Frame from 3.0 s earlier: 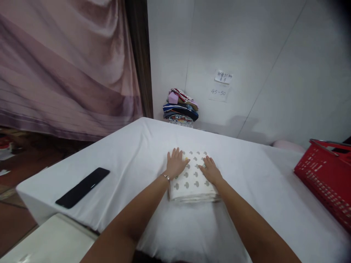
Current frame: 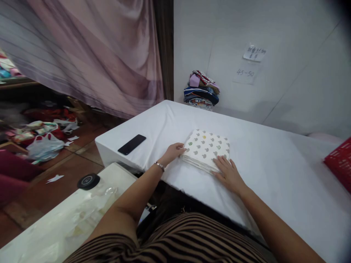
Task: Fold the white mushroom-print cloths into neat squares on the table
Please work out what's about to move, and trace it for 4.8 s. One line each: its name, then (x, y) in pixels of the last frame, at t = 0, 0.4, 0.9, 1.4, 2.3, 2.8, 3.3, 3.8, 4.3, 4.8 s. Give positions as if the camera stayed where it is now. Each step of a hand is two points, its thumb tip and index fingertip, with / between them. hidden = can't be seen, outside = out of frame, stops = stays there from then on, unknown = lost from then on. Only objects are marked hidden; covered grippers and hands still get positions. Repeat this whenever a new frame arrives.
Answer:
folded white mushroom-print cloth: (207, 150) (205, 149) (205, 149) (206, 151) (218, 139) stops
left hand: (186, 150)/(185, 146) (181, 157)/(183, 154) (180, 153)/(182, 152) (193, 138)/(190, 140) (209, 126)/(205, 128) (215, 140)/(215, 133) (231, 146)/(230, 139) (231, 152)/(232, 146) stops

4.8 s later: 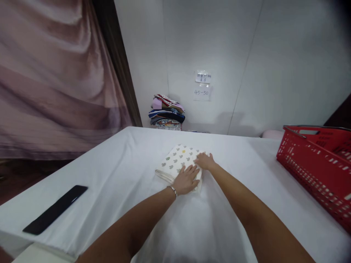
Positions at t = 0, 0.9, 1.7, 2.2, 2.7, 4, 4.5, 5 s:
folded white mushroom-print cloth: (183, 165) (183, 165) (183, 165) (183, 165) (183, 173) (189, 174) (189, 176) (185, 178)
left hand: (198, 181)/(200, 170) (179, 174)/(176, 166) (177, 164)/(174, 157) (177, 163)/(174, 156) (171, 161)/(167, 161) (184, 196)/(186, 185) (182, 201)/(183, 186) (183, 206)/(184, 190)
right hand: (195, 160)/(196, 155) (195, 159)/(198, 154) (184, 157)/(188, 153) (192, 153)/(196, 151) (203, 161)/(207, 161) (219, 175)/(214, 166) (219, 176)/(215, 166) (195, 192)/(193, 180)

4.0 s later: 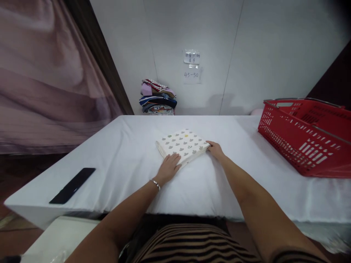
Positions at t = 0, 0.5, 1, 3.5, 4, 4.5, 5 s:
folded white mushroom-print cloth: (183, 146) (182, 148) (179, 148) (172, 148) stops
left hand: (180, 165)/(182, 157) (179, 168)/(179, 158) (180, 171)/(180, 160) (166, 144)/(161, 148) (166, 150)/(160, 151) unknown
right hand: (208, 148)/(205, 141) (209, 148)/(206, 142) (189, 161)/(187, 153) (171, 165)/(171, 161) stops

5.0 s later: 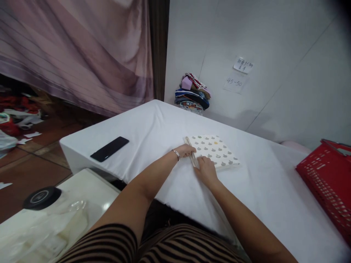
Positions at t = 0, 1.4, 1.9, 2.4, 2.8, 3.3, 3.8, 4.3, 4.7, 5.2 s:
right hand: (197, 167)/(197, 162) (197, 169)/(195, 163) (196, 170)/(195, 163) (196, 170)/(194, 163) (196, 170)/(194, 162) (196, 170)/(194, 163) (196, 162)/(197, 161) (195, 158)/(196, 157) stops

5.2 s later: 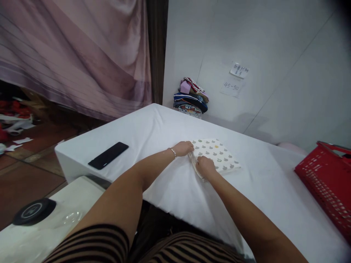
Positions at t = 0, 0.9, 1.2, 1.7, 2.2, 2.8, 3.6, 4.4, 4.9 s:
folded white mushroom-print cloth: (214, 157) (214, 157) (214, 157) (215, 156) (215, 156) (215, 156) (215, 156) (217, 159) (223, 167)
left hand: (189, 151)/(192, 153) (189, 151)/(191, 153) (190, 150)/(190, 153) (196, 149)/(199, 149) (201, 150)/(196, 143) (201, 150)/(196, 142) (200, 151)/(196, 144) (202, 152)/(199, 144) (201, 154)/(199, 147)
right hand: (199, 162)/(199, 163) (196, 163)/(197, 164) (199, 162)/(197, 164) (196, 166)/(195, 164) (195, 176)/(193, 167) (211, 160)/(211, 154) (208, 144)/(210, 139) (228, 157)/(232, 157) (237, 167)/(238, 163)

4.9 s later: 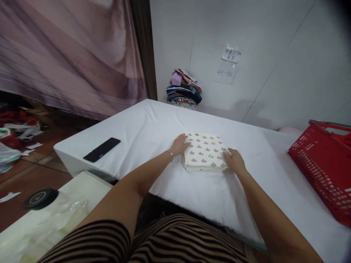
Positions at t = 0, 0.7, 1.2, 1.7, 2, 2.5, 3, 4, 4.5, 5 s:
left hand: (189, 143)/(188, 137) (185, 170)/(185, 166) (184, 168)/(185, 168) (185, 168)/(185, 169) (184, 168)/(185, 169) (184, 153)/(181, 156) (186, 154)/(183, 154) (187, 141)/(183, 141) (187, 139)/(182, 138) (188, 136)/(186, 131)
right hand: (224, 152)/(227, 149) (190, 164)/(187, 164) (189, 165)/(186, 162) (189, 164)/(186, 162) (189, 167)/(186, 163) (189, 168)/(185, 163) (189, 168)/(185, 164) (220, 153)/(220, 150) (220, 154)/(220, 150) (214, 148)/(216, 142)

